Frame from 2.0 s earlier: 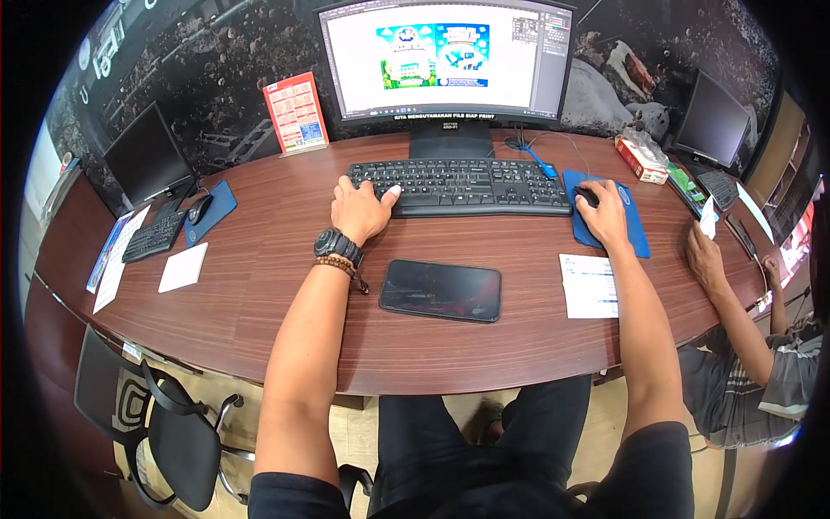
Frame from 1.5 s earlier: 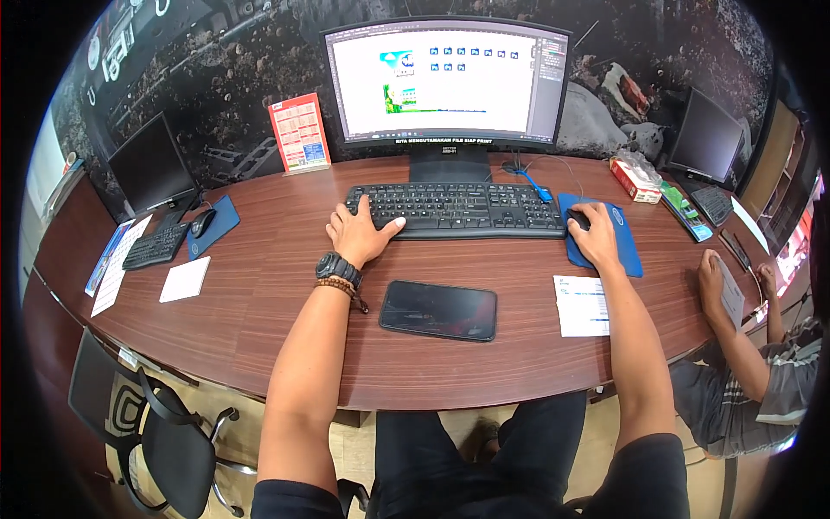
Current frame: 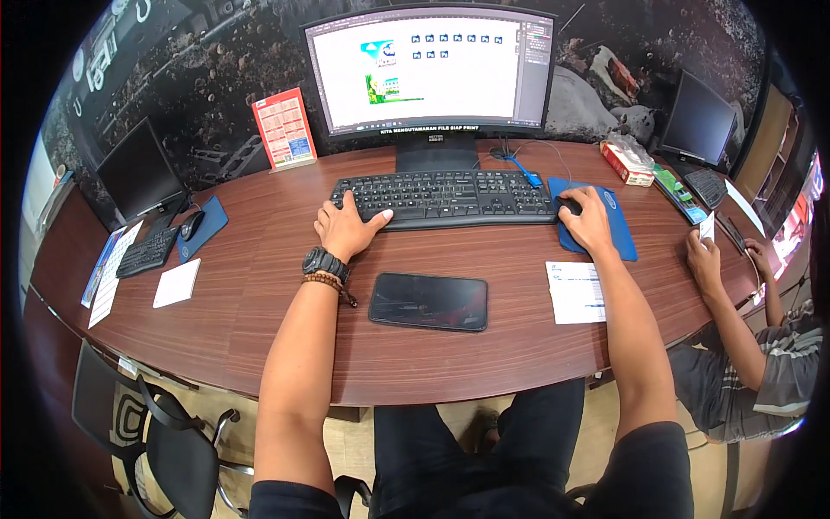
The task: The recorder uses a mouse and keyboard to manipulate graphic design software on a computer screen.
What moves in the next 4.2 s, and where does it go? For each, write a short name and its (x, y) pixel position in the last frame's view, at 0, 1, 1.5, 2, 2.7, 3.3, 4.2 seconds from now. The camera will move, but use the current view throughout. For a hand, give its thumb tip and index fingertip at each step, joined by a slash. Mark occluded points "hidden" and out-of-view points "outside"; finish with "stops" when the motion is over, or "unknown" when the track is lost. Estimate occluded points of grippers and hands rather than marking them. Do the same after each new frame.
right hand: (566, 209)/(565, 195) (562, 206)/(564, 192) (565, 208)/(565, 193) (564, 208)/(564, 193) (563, 209)/(564, 195) (466, 189)/(470, 181) (474, 199)/(476, 192)

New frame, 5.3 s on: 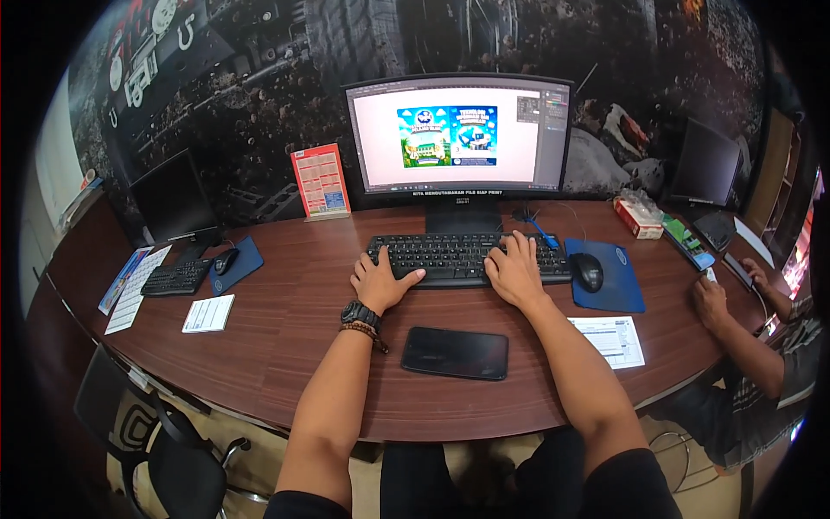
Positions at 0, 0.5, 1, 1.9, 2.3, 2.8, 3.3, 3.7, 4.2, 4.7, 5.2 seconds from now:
right hand: (487, 261)/(492, 256) (484, 259)/(489, 257) (484, 261)/(489, 257) (485, 269)/(490, 258) (509, 232)/(511, 222) (576, 254)/(580, 243) (579, 260)/(583, 246) stops

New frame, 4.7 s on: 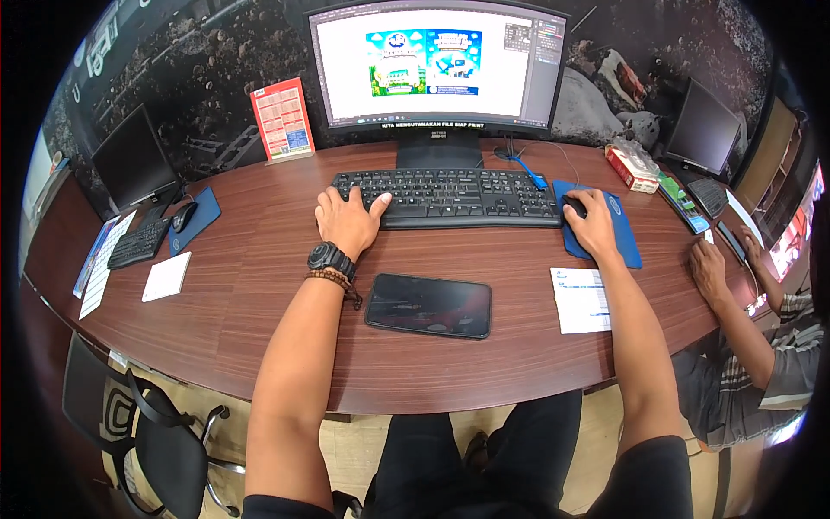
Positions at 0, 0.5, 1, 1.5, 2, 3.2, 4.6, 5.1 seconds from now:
left hand: (386, 195)/(353, 190) (385, 195)/(353, 190) (386, 196)/(352, 190) (387, 196)/(355, 191) (387, 195)/(353, 191) (390, 195)/(352, 188) (392, 214)/(342, 189) unknown

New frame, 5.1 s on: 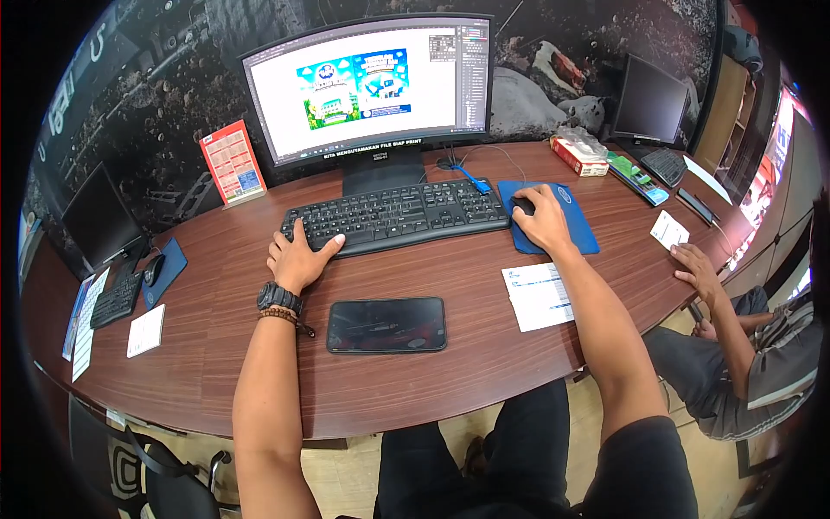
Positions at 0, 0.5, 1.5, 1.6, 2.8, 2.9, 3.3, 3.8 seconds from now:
right hand: (518, 209)/(520, 195) (520, 211)/(520, 194) (521, 212)/(519, 197) (521, 212)/(519, 197) (431, 211)/(423, 202) (398, 218)/(392, 209) (382, 215)/(376, 211) (395, 214)/(384, 216)

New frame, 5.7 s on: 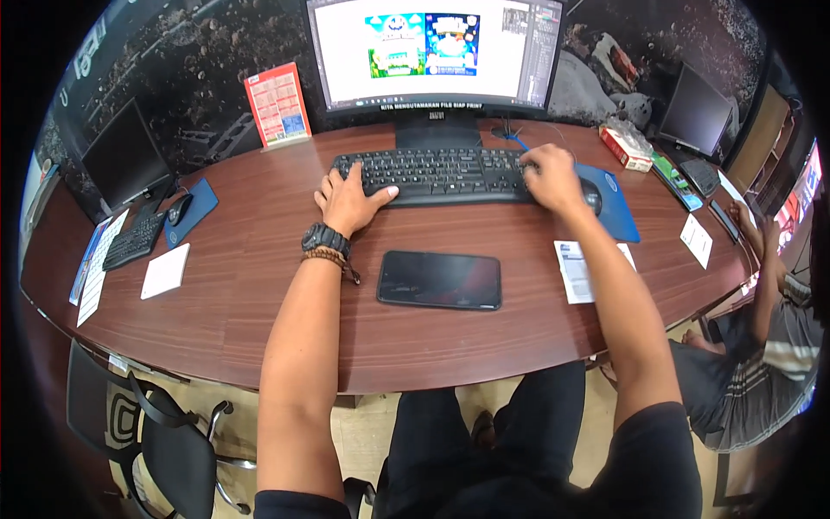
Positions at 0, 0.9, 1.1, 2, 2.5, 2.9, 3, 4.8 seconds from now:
black computer mouse: (590, 196) (580, 185) (584, 184) (579, 181) (580, 184) (573, 183) (572, 183) (581, 185)
left hand: (393, 193)/(356, 165) (624, 243)/(637, 231) unknown
right hand: (526, 170)/(522, 164) (567, 191)/(571, 175) (570, 184)/(571, 171) (567, 183)/(569, 168) (564, 185)/(570, 169) (564, 186)/(566, 173) stops

